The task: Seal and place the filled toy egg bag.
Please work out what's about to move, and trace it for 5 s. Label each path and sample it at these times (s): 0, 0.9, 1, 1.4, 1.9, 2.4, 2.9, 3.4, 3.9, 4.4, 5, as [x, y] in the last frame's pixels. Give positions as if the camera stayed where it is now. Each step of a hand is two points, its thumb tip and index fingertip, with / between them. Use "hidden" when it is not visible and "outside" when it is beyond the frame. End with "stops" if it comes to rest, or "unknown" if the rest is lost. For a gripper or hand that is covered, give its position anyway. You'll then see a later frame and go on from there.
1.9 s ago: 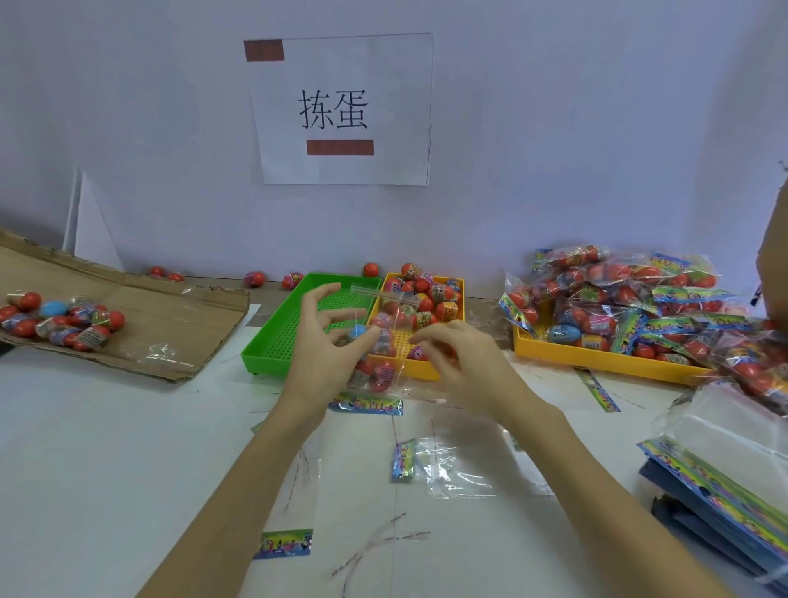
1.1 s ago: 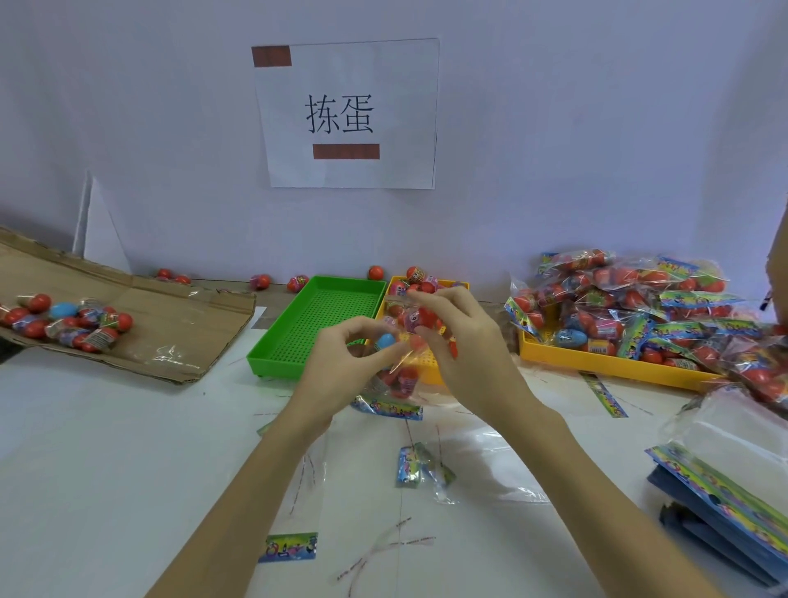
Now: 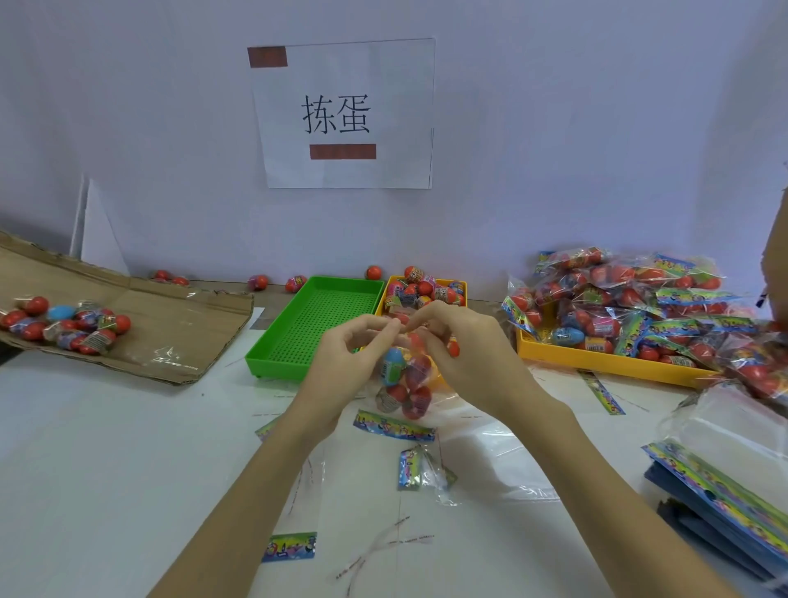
filled clear bag of toy eggs: [404, 380] [412, 391] [413, 391] [414, 390] [407, 395] [410, 402] [375, 365] [391, 383] [397, 381] [397, 382] [406, 383]
left hand: [399, 326]/[405, 330] [403, 339]/[420, 330] [404, 338]/[419, 328] [402, 345]/[416, 327] [398, 347]/[413, 332] [405, 342]/[416, 343] [341, 315]/[354, 317] [370, 325]/[382, 326] [374, 325]/[386, 328] [376, 326]/[387, 329] [378, 325]/[392, 328]
right hand: [424, 332]/[412, 325] [416, 326]/[415, 320] [413, 327]/[412, 322] [417, 329]/[417, 326] [419, 333]/[423, 333] [422, 333]/[424, 332] [553, 286]/[554, 287] [484, 341]/[480, 345] [498, 328]/[482, 317] [489, 314]/[490, 311] [433, 342]/[433, 345]

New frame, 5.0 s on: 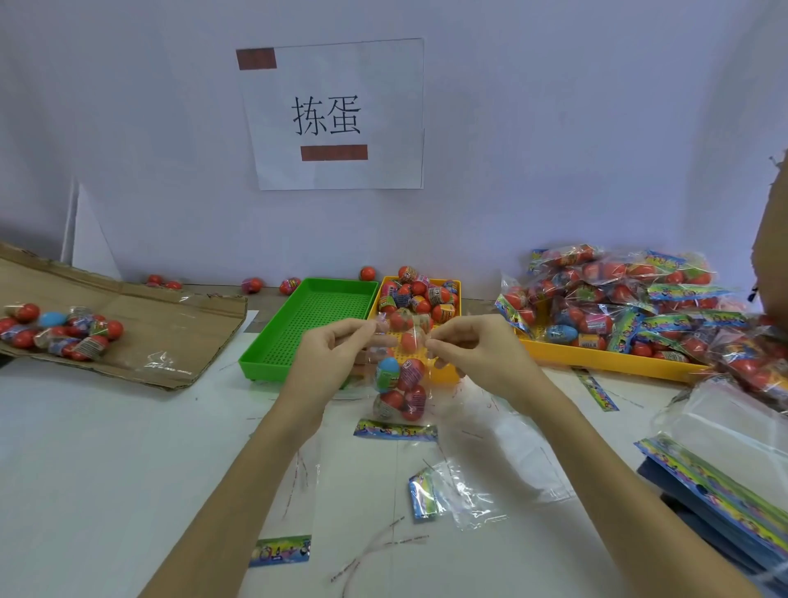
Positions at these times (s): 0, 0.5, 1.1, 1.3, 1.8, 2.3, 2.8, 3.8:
filled clear bag of toy eggs: [400, 383] [408, 383] [412, 381] [416, 386] [421, 388] [415, 383] [411, 385] [415, 359]
left hand: [371, 327]/[386, 329] [376, 347]/[381, 338] [372, 345]/[376, 334] [377, 351]/[379, 335] [374, 359]/[387, 349] [381, 358]/[380, 349] [403, 347]/[404, 349] [389, 336]/[388, 335]
right hand: [427, 342]/[426, 345] [442, 339]/[440, 348] [444, 340]/[440, 333] [449, 341]/[442, 334] [455, 346]/[441, 342] [438, 340]/[434, 336] [407, 338]/[405, 316] [433, 318]/[431, 322]

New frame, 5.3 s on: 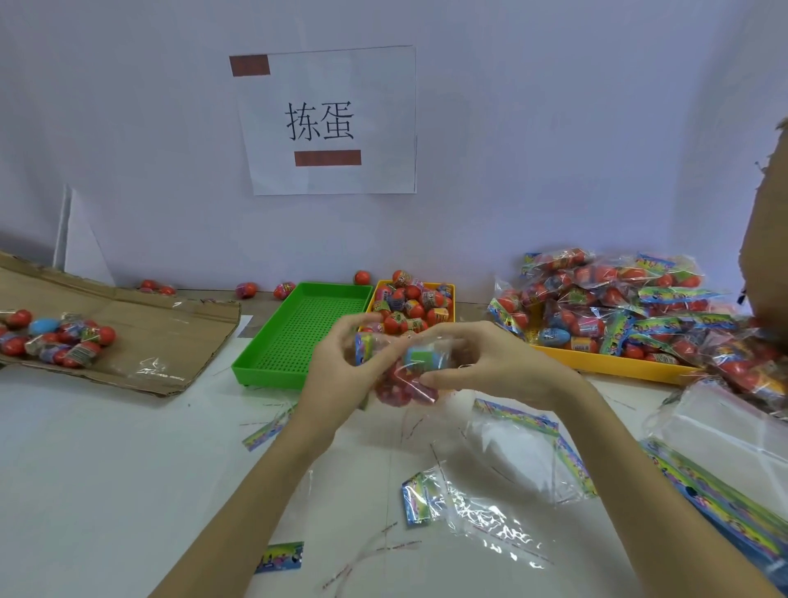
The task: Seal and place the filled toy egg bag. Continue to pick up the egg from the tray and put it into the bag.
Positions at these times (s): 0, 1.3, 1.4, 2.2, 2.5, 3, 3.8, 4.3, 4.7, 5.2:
filled clear bag of toy eggs: [406, 369] [401, 335] [399, 323] [417, 321] [423, 329] [646, 255] stops
clear bag with colorful header: [502, 478] [502, 478] [502, 478] [502, 478] [502, 478] [502, 478] [454, 361] [465, 338] [442, 369] [422, 345]
left hand: [405, 344]/[388, 322] [393, 329]/[360, 312] [382, 324]/[358, 344] [380, 341]/[383, 330] [384, 339]/[386, 322] [478, 482]/[494, 435] [394, 336]/[411, 366] [389, 353]/[405, 352] [396, 330]/[401, 329] [430, 356]/[406, 343]
right hand: [421, 372]/[407, 344] [429, 310]/[431, 314] [422, 317]/[426, 317] [439, 300]/[425, 318] [449, 305]/[452, 341] [537, 282]/[520, 279] [448, 328]/[435, 327] [472, 309]/[461, 307] [433, 337]/[419, 337] [412, 315]/[406, 346]

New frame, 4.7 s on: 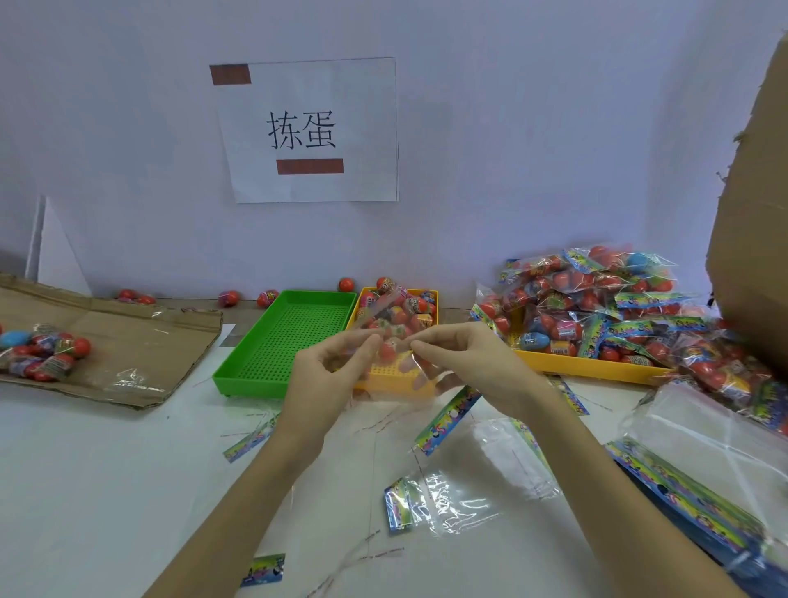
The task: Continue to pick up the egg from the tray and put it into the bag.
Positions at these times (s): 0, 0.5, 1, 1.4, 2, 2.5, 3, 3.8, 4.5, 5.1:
clear bag with colorful header: [416, 376] [400, 352] [388, 416] [380, 401] [376, 412] [369, 424] [383, 409] [372, 384] [363, 381] [369, 395]
red wrapped toy egg: [424, 356] [424, 356] [424, 356] [424, 356] [424, 356] [424, 356] [424, 356] [424, 356] [440, 347] [427, 331]
left hand: [378, 337]/[383, 336] [411, 363]/[388, 350] [404, 372]/[401, 364] [392, 362]/[390, 363] [396, 360]/[381, 372] [405, 383]/[398, 360] [416, 411]/[402, 374] [384, 381]/[374, 373] [374, 374]/[366, 367] [383, 381]/[376, 367]
right hand: [415, 344]/[401, 344] [394, 322]/[388, 353] [419, 342]/[425, 375] [393, 336]/[395, 331] [389, 353]/[393, 352] [385, 363]/[393, 380] [385, 349]/[382, 367] [439, 301]/[423, 319] [410, 339]/[416, 320] [400, 326]/[401, 296]

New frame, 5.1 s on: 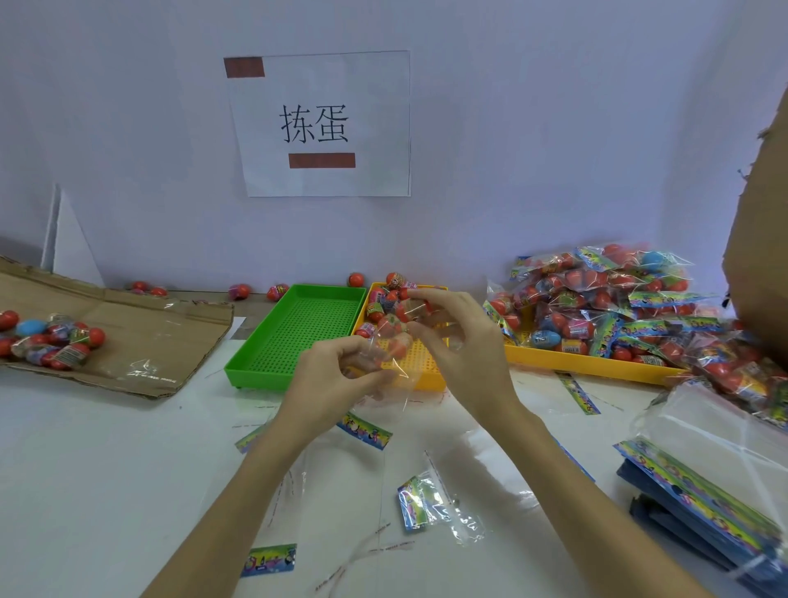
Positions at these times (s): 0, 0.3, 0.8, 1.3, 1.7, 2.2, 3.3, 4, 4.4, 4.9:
clear bag with colorful header: [379, 390] [376, 395] [372, 394] [359, 394] [339, 378] [366, 378] [373, 383] [353, 369] [321, 360] [329, 360]
red wrapped toy egg: [440, 327] [390, 330] [370, 356] [353, 365] [328, 383] [352, 383] hidden [350, 376] [334, 376] [314, 377]
red wrapped toy egg: [399, 346] [399, 346] [399, 346] [399, 346] [399, 346] [432, 325] [392, 355] [371, 367] [332, 356] [341, 358]
left hand: [394, 376]/[386, 362] [404, 355]/[390, 342] [403, 361]/[392, 343] [384, 362]/[381, 350] [350, 320]/[347, 332] [367, 366]/[366, 331] [386, 369]/[392, 324] [356, 344]/[355, 316] [306, 337]/[306, 310] [318, 332]/[319, 310]
right hand: [412, 321]/[413, 291] [404, 333]/[389, 309] [391, 343]/[388, 338] [379, 340]/[363, 359] [400, 353]/[388, 350] [414, 328]/[424, 309] [413, 340]/[384, 339] [452, 337]/[432, 339] [378, 366]/[366, 356] [423, 321]/[366, 337]

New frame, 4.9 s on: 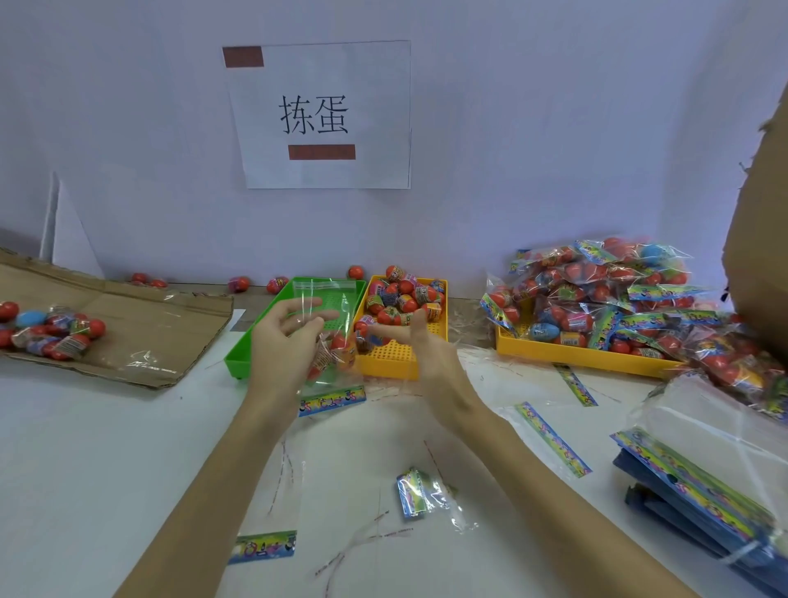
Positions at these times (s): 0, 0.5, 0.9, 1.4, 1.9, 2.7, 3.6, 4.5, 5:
clear bag with colorful header: [329, 351] [364, 363] [370, 365] [380, 368] [382, 374] [361, 364] [327, 360] [357, 370] [364, 370]
red wrapped toy egg: [314, 367] [352, 379] hidden hidden hidden hidden [309, 381] [346, 385] hidden
red wrapped toy egg: [341, 349] [379, 365] [385, 369] [398, 369] [402, 380] [372, 373] [339, 365] [376, 377] [378, 381]
red and blue wrapped toy egg: [372, 337] [395, 314] [415, 295] [397, 310] [385, 336] [359, 353] [325, 348] [358, 363] [361, 368]
red and blue wrapped toy egg: hidden hidden hidden hidden hidden hidden [373, 340] [398, 296] [391, 328]
left hand: [318, 324]/[319, 302] [365, 337]/[369, 316] [382, 335]/[376, 317] [387, 342]/[388, 303] [399, 344]/[394, 306] [363, 336]/[361, 303] [312, 320]/[308, 303] [370, 333]/[371, 310] [374, 337]/[382, 310]
right hand: [423, 312]/[365, 328] [416, 314]/[434, 318] [421, 286]/[415, 286] [405, 305]/[404, 294] [398, 317]/[391, 313] [428, 304]/[416, 305] [372, 343]/[369, 340] [400, 302]/[403, 279] [387, 338]/[377, 316]

